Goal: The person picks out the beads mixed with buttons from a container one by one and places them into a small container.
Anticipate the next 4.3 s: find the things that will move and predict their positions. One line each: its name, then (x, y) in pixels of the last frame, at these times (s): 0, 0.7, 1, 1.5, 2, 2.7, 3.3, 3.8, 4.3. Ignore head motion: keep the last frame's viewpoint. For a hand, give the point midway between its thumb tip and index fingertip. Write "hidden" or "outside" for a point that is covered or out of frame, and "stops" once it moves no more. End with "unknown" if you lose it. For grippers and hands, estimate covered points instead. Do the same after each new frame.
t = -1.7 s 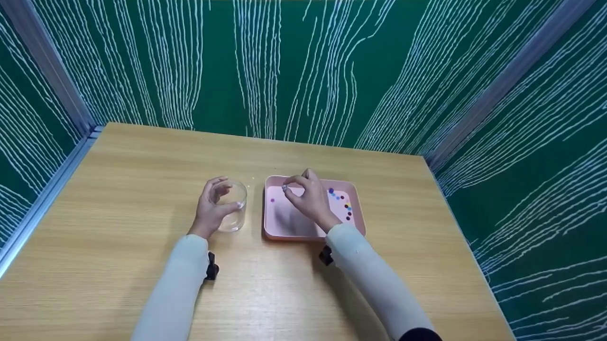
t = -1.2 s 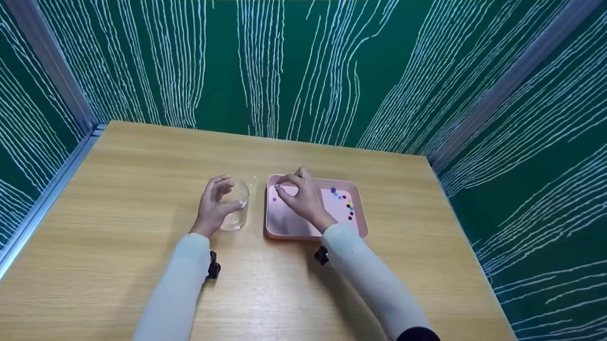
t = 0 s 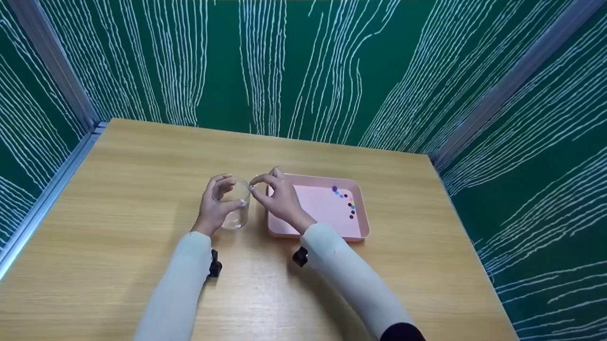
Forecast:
white bead: (251, 188) (247, 190) (247, 190) hidden hidden (244, 201) stops
right hand: (263, 185) (258, 187) (259, 188) (259, 188) (259, 187) (286, 180) (308, 181) (322, 178) (335, 178)

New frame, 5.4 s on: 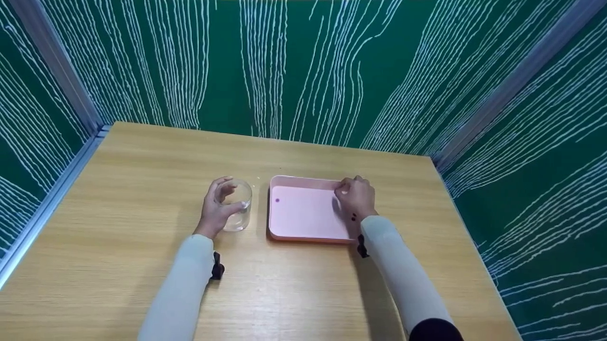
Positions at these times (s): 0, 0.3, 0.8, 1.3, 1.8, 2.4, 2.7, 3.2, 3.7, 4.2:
dark blue bead: hidden hidden hidden hidden (336, 193) (329, 192) (325, 192) (322, 190) (321, 189) (316, 188)
right hand: (349, 188) (348, 189) (348, 190) (348, 190) (349, 191) (340, 190) (337, 190) (333, 189) (333, 188) (329, 188)

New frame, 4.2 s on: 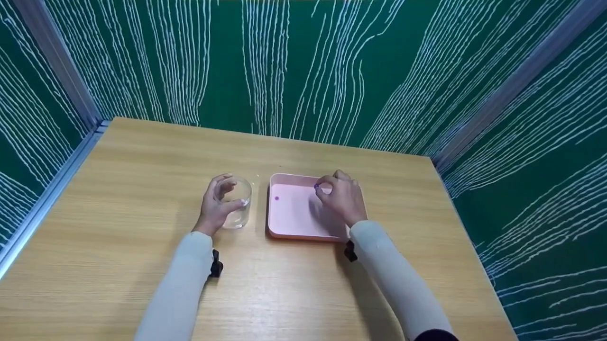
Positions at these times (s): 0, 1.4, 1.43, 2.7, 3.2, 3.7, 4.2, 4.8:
dark blue bead: (316, 187) (282, 186) (281, 186) (249, 187) (248, 188) (248, 188) hidden hidden
right hand: (329, 186) (295, 184) (294, 183) (263, 185) stops

